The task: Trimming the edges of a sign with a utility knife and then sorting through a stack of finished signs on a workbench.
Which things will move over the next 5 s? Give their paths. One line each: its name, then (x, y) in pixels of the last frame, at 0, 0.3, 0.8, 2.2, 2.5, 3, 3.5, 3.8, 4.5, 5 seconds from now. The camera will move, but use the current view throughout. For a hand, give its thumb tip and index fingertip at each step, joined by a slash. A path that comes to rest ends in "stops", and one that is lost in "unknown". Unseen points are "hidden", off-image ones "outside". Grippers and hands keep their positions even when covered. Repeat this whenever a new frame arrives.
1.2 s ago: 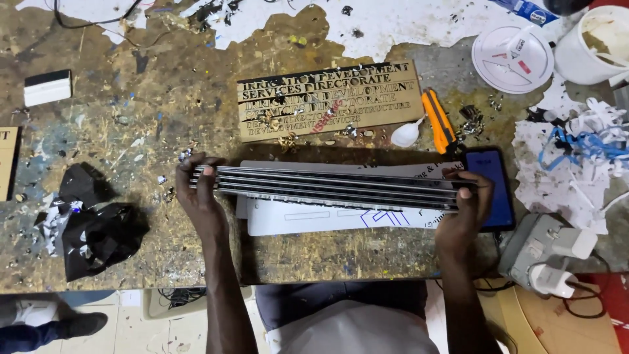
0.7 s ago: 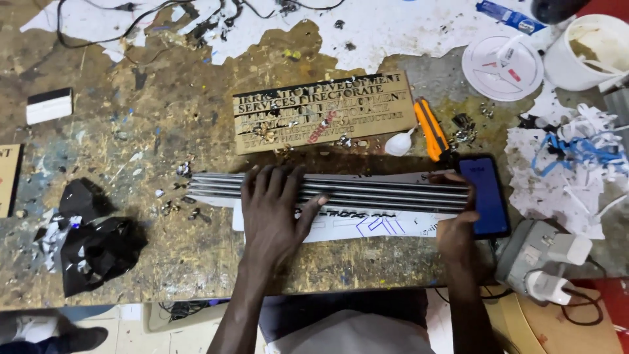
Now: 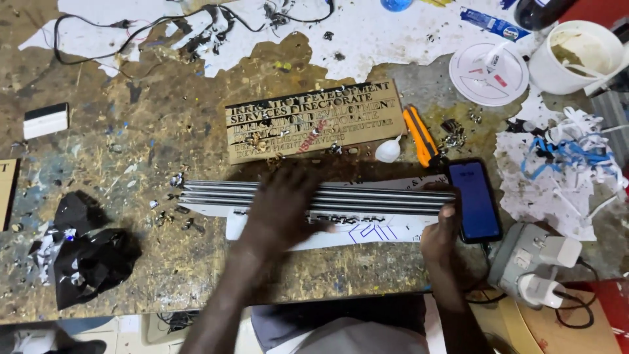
stack of white signs with SUPPLY CHAIN DIVISION lettering: (319, 200) (322, 199) (324, 197) (325, 244) (331, 243) (329, 235) (329, 238) (330, 259) (322, 238) (332, 257)
white FINANCE sign: (342, 221) (342, 221) (342, 221) (342, 221) (342, 221) (342, 221) (342, 221) (342, 221) (336, 194) (337, 191)
small white glue bottle: (389, 150) (389, 150) (389, 150) (389, 150) (389, 150) (389, 150) (389, 150) (389, 150) (389, 145) (377, 128)
orange utility knife: (420, 136) (420, 136) (420, 136) (420, 136) (420, 136) (420, 136) (420, 136) (420, 136) (415, 119) (412, 107)
left hand: (333, 229)/(326, 175) (278, 218)/(265, 177) (163, 212)/(194, 171) (189, 213)/(208, 208) (180, 211)/(198, 205) (177, 225)/(196, 217) (199, 215)/(209, 218) (208, 237)/(210, 239) (211, 221)/(203, 215) (221, 246)/(215, 239)
right hand: (438, 218)/(455, 202) (440, 210)/(449, 192) (447, 204)/(441, 187) (453, 263)/(461, 219) (475, 251)/(460, 207) (462, 227)/(450, 198) (445, 204)/(444, 201) (439, 215)/(438, 206) (429, 204)/(424, 194) (435, 219)/(434, 205)

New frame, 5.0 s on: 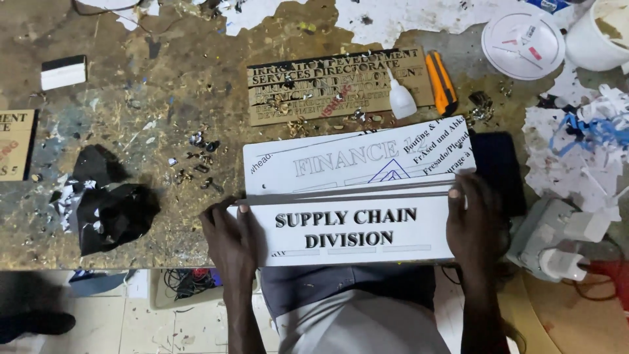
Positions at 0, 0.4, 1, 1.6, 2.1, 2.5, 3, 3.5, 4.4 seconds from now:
stack of white signs with SUPPLY CHAIN DIVISION lettering: (349, 227) (360, 228) (362, 223) (359, 217) stops
white FINANCE sign: (358, 160) (358, 160) (363, 153) (368, 150) (364, 151) (366, 147) (366, 151) (370, 147) (373, 150)
white sign with printed protective film: hidden (310, 133) (310, 133) (349, 121) (355, 113) stops
left hand: (243, 206)/(234, 201) (254, 207)/(237, 199) (289, 163)/(246, 134) (280, 134)/(260, 126) (289, 160)/(259, 130) (290, 157)/(257, 135) (274, 145)/(268, 130) (289, 142)/(289, 138) (253, 117)/(264, 124)
right hand: (460, 192)/(457, 179) (380, 195)/(384, 177) (369, 192)/(375, 177) (373, 186)/(378, 175) (368, 183)/(372, 170) (303, 140)/(299, 132) (305, 133)/(304, 133) (314, 143)/(303, 140) (318, 142)/(303, 143)

